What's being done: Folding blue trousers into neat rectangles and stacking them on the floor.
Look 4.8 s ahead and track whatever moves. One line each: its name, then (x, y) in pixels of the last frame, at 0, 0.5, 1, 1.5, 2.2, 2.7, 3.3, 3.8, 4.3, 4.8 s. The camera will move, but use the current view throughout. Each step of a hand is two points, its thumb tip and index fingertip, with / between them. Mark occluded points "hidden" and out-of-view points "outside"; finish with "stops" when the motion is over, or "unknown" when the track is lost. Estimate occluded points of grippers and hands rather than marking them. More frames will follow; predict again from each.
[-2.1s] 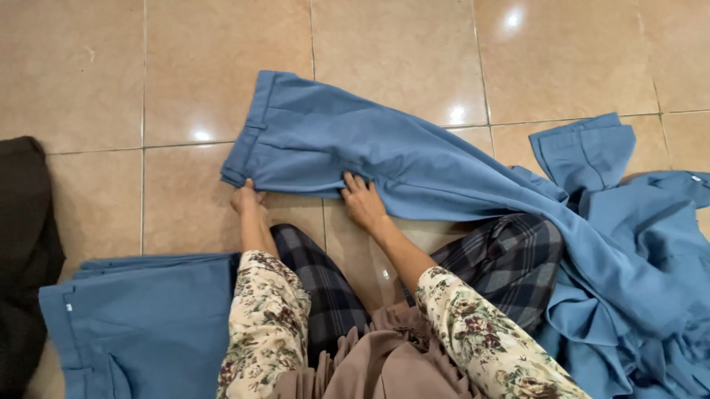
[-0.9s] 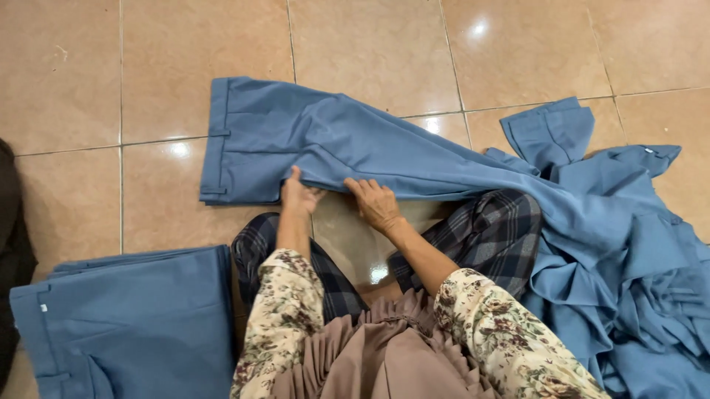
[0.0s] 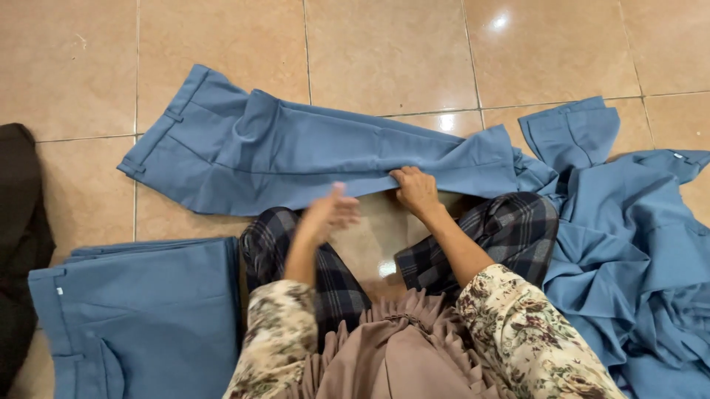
blue trousers: (316, 150) (318, 140) (287, 157) (298, 163) (292, 156) (294, 151) (289, 138) (285, 152) stops
left hand: (336, 181)/(354, 200) (278, 152)/(276, 161) (226, 191)/(220, 202) (286, 143)/(293, 127) (290, 118)/(286, 116) (284, 110)/(281, 108) (327, 161)/(324, 153) (311, 205)/(312, 194) (305, 210)/(303, 199) (372, 175)/(378, 155)
right hand: (405, 183)/(394, 175) (431, 183)/(425, 173) (430, 183)/(421, 178) (447, 139)/(432, 124) (431, 149)/(443, 130) (444, 137)/(446, 134) (434, 151)/(457, 110) (442, 163)/(456, 124) (440, 165)/(455, 127) (409, 151)/(407, 131)

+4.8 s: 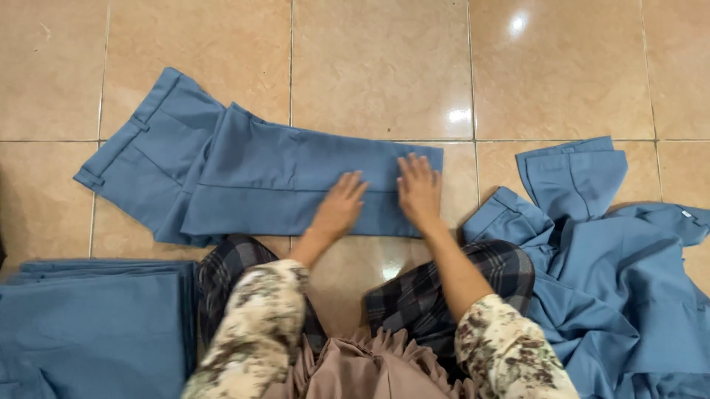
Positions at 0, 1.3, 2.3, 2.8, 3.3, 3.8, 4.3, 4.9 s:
blue trousers: (264, 174) (256, 172) (317, 175) (347, 179) (286, 172) (282, 169) (282, 164) (290, 167)
left hand: (360, 202)/(367, 182) (308, 195)/(294, 175) (384, 189)/(374, 178) (478, 208)/(479, 199) (301, 178)/(320, 179) (312, 196)/(290, 175) (333, 188)/(325, 167) (340, 199)/(335, 177)
right hand: (401, 180)/(400, 159) (408, 183)/(410, 165) (513, 172)/(504, 169) (527, 195)/(510, 176) (367, 214)/(361, 180) (382, 190)/(385, 169) (387, 188)/(404, 166) (409, 182)/(425, 162)

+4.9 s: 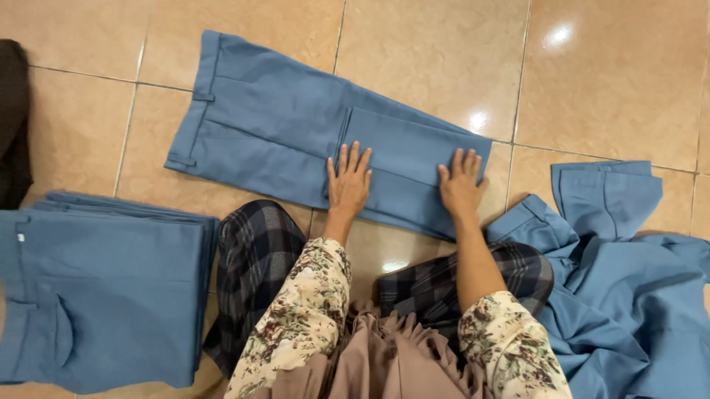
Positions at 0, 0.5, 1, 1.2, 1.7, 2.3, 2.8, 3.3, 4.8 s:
blue trousers: (326, 133) (332, 135) (401, 150) (438, 171) (399, 151) (386, 152) (386, 156) (395, 167) (368, 183)
left hand: (369, 172)/(369, 150) (348, 202)/(342, 173) (410, 230)/(410, 195) (449, 248)/(460, 212) (331, 144)/(347, 154) (318, 170)/(311, 158) (387, 189)/(389, 164) (360, 180)/(349, 160) (389, 162)/(342, 153)
right hand: (440, 167)/(459, 151) (461, 193)/(477, 182) (542, 167)/(556, 145) (549, 163)/(568, 136) (377, 158)/(387, 139) (419, 199)/(420, 179) (401, 178)/(399, 160) (426, 177)/(440, 160) (417, 220)/(413, 202)

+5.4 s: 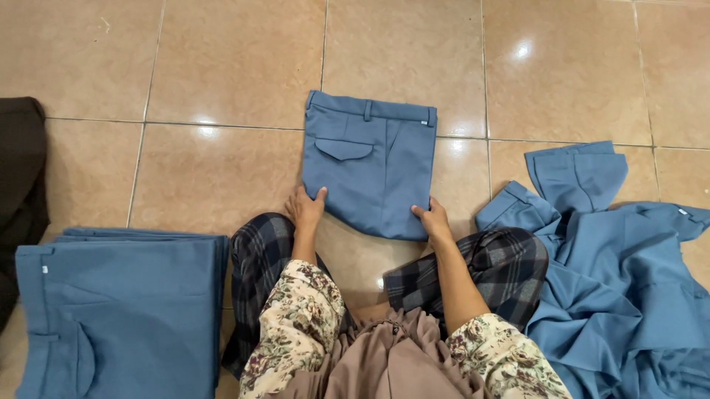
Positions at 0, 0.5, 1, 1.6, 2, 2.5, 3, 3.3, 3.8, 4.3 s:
blue trousers: (371, 164) (368, 170) (370, 175) (341, 172) (177, 193) (97, 366) (115, 363) (103, 367) (62, 363) (62, 363)
left hand: (326, 190)/(306, 187) (324, 193)/(301, 190) (331, 183)/(320, 189) (298, 170)/(294, 176) (120, 223)/(133, 229) outside outside outside (76, 313)/(15, 337) (144, 232)/(98, 230)
right hand: (411, 207)/(423, 193) (415, 209)/(423, 198) (414, 192)/(428, 186) (388, 167)/(393, 155) (236, 153)/(232, 138) (137, 292)/(123, 276) (151, 277)/(140, 268) (150, 283)/(137, 267) (135, 254)/(115, 230) (200, 200)/(194, 172)

